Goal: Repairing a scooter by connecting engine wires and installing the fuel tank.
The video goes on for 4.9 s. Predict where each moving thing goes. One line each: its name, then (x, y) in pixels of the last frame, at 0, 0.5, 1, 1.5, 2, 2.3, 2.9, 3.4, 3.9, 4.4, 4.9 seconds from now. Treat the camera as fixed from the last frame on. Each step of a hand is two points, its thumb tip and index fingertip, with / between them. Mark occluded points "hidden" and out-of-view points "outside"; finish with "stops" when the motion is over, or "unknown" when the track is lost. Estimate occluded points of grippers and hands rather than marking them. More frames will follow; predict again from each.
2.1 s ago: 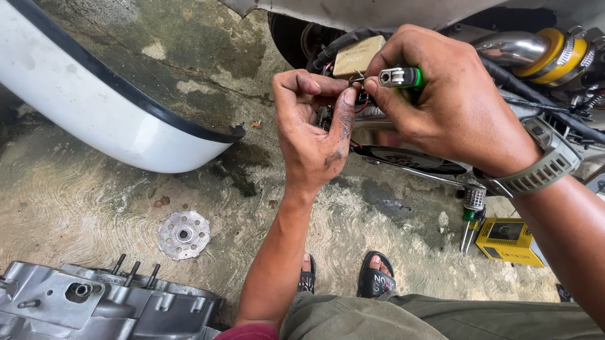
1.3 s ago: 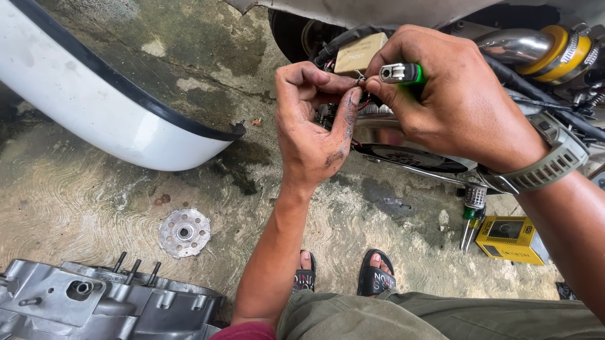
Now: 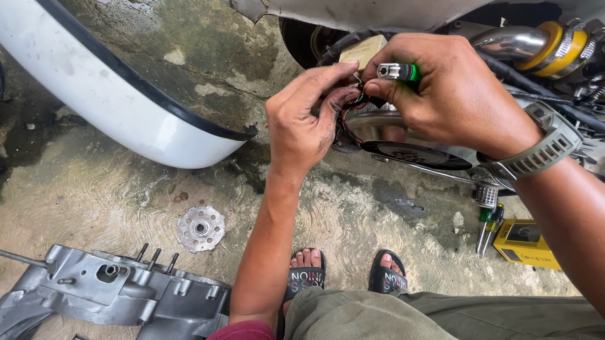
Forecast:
green lighter: (399, 72) (400, 73) (389, 75) (380, 91) (380, 85) (380, 84) (380, 90) (377, 88) (379, 89) (383, 89) (386, 88)
bunch of thin red and black wires: (359, 89) (359, 90) (361, 98) (352, 99) (350, 95) (356, 100) (353, 103) (352, 100) (361, 102) (356, 103) (355, 102)
left hand: (347, 83)/(352, 64) (352, 88)/(349, 77) (355, 89)/(347, 90) (346, 88)/(344, 99) (348, 103)/(346, 71) (358, 92)/(350, 85) (342, 94)/(339, 94) (347, 100)/(353, 84) (356, 90)/(351, 92) (342, 94)/(340, 98) (345, 89)/(341, 99)
right hand: (373, 85)/(376, 83) (372, 83)/(373, 83) (363, 87)/(373, 77) (382, 99)/(370, 84) (386, 93)/(370, 81) (385, 94)/(370, 80) (391, 101)/(371, 83) (394, 97)/(370, 82) (388, 96)/(372, 82) (373, 105)/(379, 90) (378, 103)/(382, 92)

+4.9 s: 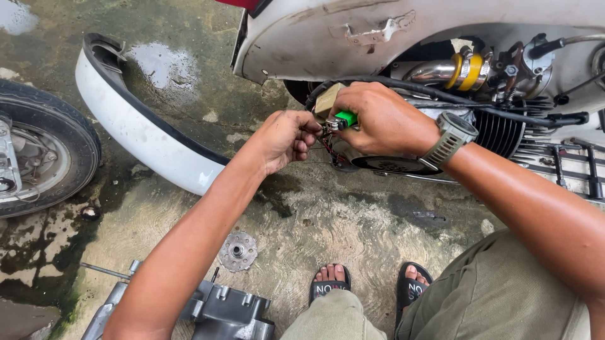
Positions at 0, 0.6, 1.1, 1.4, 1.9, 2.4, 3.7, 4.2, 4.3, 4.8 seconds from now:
bunch of thin red and black wires: (325, 132) (329, 129) (330, 128) (331, 130) (326, 130) (327, 130) (343, 122) stops
left hand: (318, 124)/(317, 132) (319, 128)/(319, 119) (315, 125)/(317, 125) (321, 127)/(323, 131) (310, 133)/(316, 116) (319, 124)/(315, 118) (330, 123)/(331, 126) stops
right hand: (340, 131)/(341, 123) (340, 125)/(343, 119) (336, 125)/(339, 116) (337, 124)/(340, 118) (342, 121)/(344, 116) (338, 121)/(343, 115) (364, 123)/(348, 115) (356, 119)/(332, 116) (352, 122)/(333, 122) (339, 130)/(343, 116)

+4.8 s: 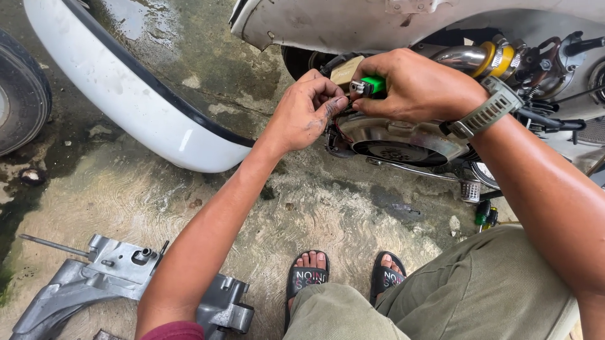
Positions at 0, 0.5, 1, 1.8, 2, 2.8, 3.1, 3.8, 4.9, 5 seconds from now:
green lighter: (369, 86) (366, 96) outside (505, 167) (519, 174) hidden hidden (506, 179) stops
strip of black electrical tape: hidden hidden (459, 117) (459, 117) (459, 117) (446, 118) (455, 111) (379, 132) (361, 217) (355, 227)
left hand: (346, 100)/(341, 103) (344, 104)/(340, 107) (378, 82)/(380, 92) (451, 237)/(441, 222) (439, 231)/(426, 214) (453, 122)/(454, 110) (470, 114)/(476, 105) (371, 142)/(379, 124) (369, 223)/(359, 219) (364, 221)/(351, 214)
right hand: (357, 106)/(361, 92) (359, 109)/(354, 95) (597, 66)/(600, 70) (498, 179)/(505, 162) (509, 176)/(519, 157) (456, 136)/(474, 110) (486, 121)/(480, 114) (413, 135)/(401, 142) (368, 216)/(346, 201) (351, 230)/(340, 219)

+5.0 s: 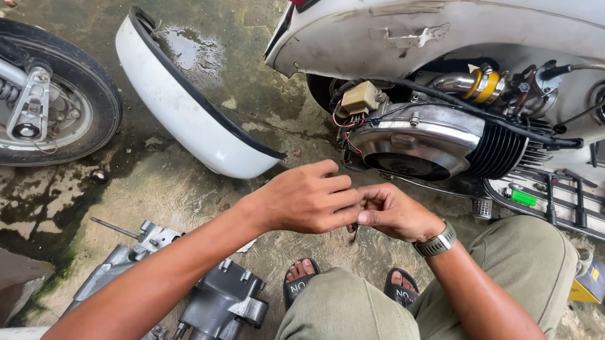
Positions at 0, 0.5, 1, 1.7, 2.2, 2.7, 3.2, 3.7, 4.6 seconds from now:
strip of black electrical tape: (357, 223) (351, 204) (348, 193) (368, 151) (355, 129) (356, 131) (360, 133) (365, 135) (365, 127)
left hand: (359, 211)/(350, 205) (351, 195)/(341, 189) (350, 183)/(339, 171) (348, 123)/(353, 119) (341, 126)/(347, 116) (347, 133)/(351, 122) (347, 128)/(353, 122) (356, 130)/(355, 129) (353, 132)/(356, 124)
right hand: (352, 223)/(344, 215) (358, 201)/(345, 193) (349, 201)/(354, 200) (369, 154)/(374, 144) (350, 138)/(367, 133) (355, 133)/(373, 138) (360, 139)/(377, 141) (366, 139)/(376, 141) (371, 130)/(381, 139)

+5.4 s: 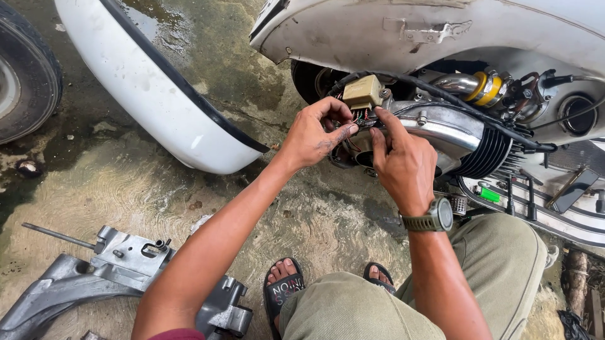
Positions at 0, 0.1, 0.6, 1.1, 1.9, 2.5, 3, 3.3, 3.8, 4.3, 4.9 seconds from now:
strip of black electrical tape: (370, 124) (367, 123) (367, 124) (367, 124) (364, 120) (365, 121) (360, 128) (359, 127) (358, 138) (353, 137) (357, 129)
left hand: (353, 129)/(353, 117) (353, 130)/(354, 120) (357, 123)/(360, 116) (359, 128)/(357, 114) (362, 128)/(350, 92) (352, 119)/(353, 108) (357, 168)/(343, 162) (348, 122)/(355, 112) (358, 128)/(356, 126) (360, 125)/(354, 123) (352, 127)/(358, 115)
right hand: (376, 132)/(377, 114) (376, 129)/(374, 120) (374, 130)/(373, 121) (373, 130)/(366, 119) (375, 127)/(368, 118) (378, 125)/(369, 116) (371, 120)/(368, 110) (364, 127)/(373, 107) (365, 147)/(382, 136) (360, 137)/(357, 138) (362, 128)/(357, 131)

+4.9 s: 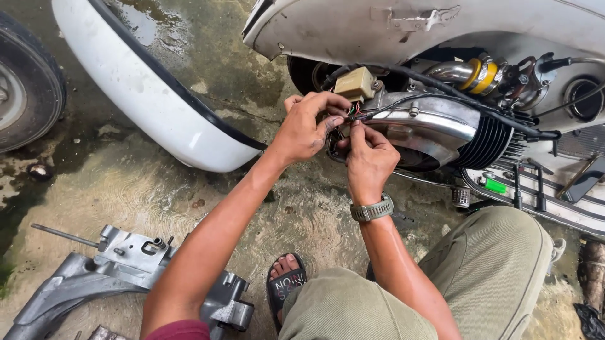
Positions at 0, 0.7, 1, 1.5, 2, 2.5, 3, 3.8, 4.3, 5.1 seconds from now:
strip of black electrical tape: (351, 121) (354, 113) (360, 108) (355, 109) (357, 112) (361, 106) (359, 109) (344, 106) (361, 106) hidden
left hand: (345, 118)/(350, 107) (343, 99)/(348, 102) (361, 108)/(356, 98) (353, 97)/(343, 81) (343, 97)/(344, 97) (354, 103)/(351, 99) (350, 103)/(346, 97) (344, 87)/(340, 84) (354, 105)/(354, 76) (363, 109)/(358, 102)
right hand: (356, 120)/(351, 123) (354, 114)/(349, 140) (351, 111)/(346, 139) (352, 120)/(347, 136) (363, 116)/(361, 117) (368, 107)/(367, 111) (365, 110)/(365, 113) (367, 111)/(366, 119) stops

